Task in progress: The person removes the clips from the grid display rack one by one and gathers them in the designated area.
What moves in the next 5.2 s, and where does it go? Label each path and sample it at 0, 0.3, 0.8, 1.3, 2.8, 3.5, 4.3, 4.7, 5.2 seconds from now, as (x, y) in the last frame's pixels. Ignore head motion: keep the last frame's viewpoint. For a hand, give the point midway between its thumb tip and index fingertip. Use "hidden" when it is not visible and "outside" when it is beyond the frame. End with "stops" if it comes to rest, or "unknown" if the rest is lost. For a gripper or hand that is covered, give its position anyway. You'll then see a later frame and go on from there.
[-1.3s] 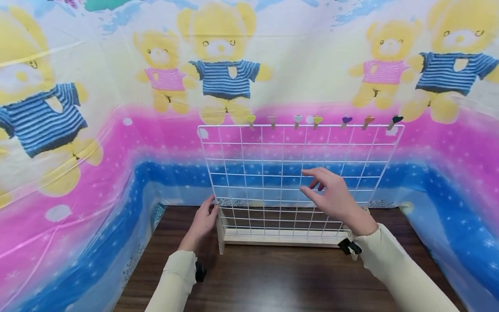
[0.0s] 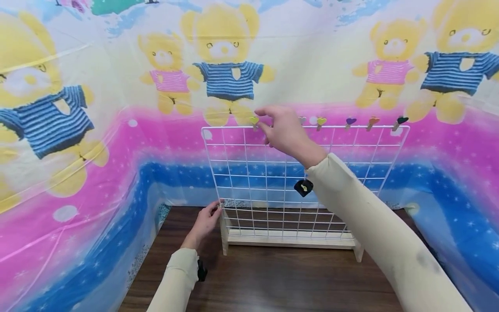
light yellow heart clip: (254, 121) (255, 121) (255, 121) (255, 123) (272, 241) (272, 263) (269, 266) stops
right hand: (250, 122) (247, 123) (248, 124) (249, 124) (265, 236) (266, 258) (263, 261) (262, 261) (266, 249)

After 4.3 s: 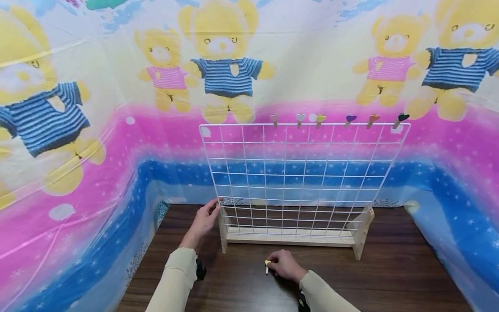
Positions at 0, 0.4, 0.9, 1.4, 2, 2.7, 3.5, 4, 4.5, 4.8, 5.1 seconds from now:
pink heart clip: (275, 119) (275, 119) (275, 119) (275, 119) (275, 119) (275, 119) (275, 119) (274, 120) (273, 121) (279, 144) (281, 169)
right hand: (262, 259) (261, 259) (265, 247) (270, 226) (275, 190) (273, 133) (264, 118) (265, 122) (265, 121) (269, 143) (270, 167)

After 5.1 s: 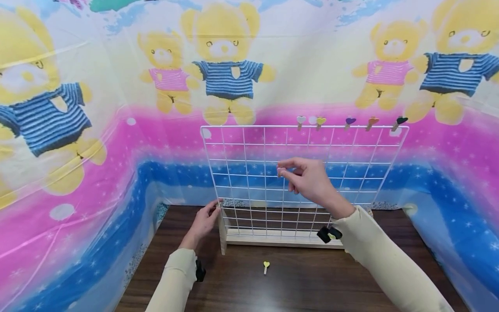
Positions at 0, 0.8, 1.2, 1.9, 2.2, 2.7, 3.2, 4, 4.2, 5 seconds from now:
pink heart clip: (281, 171) (283, 224) (282, 247) (278, 265) stops
right hand: (270, 168) (274, 220) (273, 241) (271, 257) (268, 259) (270, 259) (274, 254) (290, 215) (293, 199) (293, 123)

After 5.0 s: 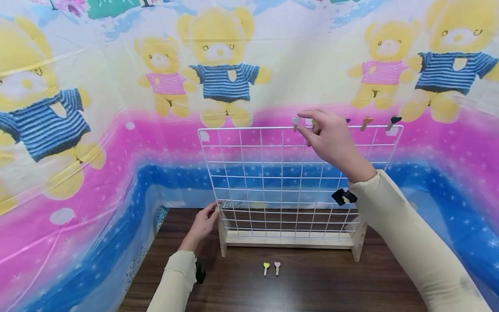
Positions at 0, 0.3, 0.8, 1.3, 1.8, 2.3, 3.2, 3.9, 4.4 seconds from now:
white heart clip: (296, 123) (297, 123) (296, 124) (299, 144) (299, 191) (290, 234) (290, 267) stops
right hand: (289, 124) (285, 123) (285, 126) (288, 144) (287, 189) (280, 229) (282, 260) (283, 259) (287, 252)

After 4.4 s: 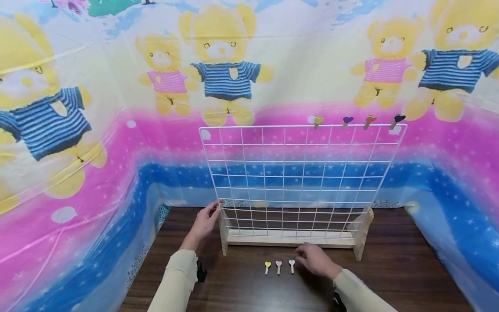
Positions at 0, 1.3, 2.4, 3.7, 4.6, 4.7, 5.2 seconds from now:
yellow heart clip: (318, 121) (318, 121) (318, 121) (319, 133) (319, 196) (316, 203) (311, 236)
right hand: (288, 251) (310, 169) (305, 120) (307, 133) (306, 192) (305, 200) (300, 231)

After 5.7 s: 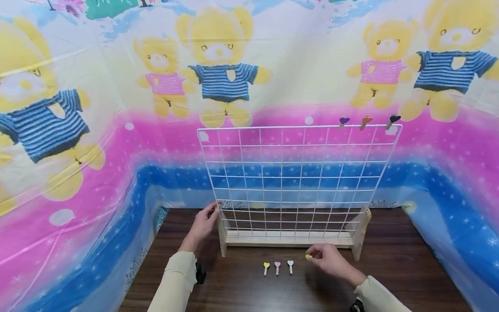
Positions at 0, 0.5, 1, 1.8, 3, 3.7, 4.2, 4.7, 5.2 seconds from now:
yellow heart clip: (309, 257) (307, 270) stops
right hand: (298, 253) (299, 263) (296, 262) (298, 259) (320, 189) (331, 133) (330, 120) stops

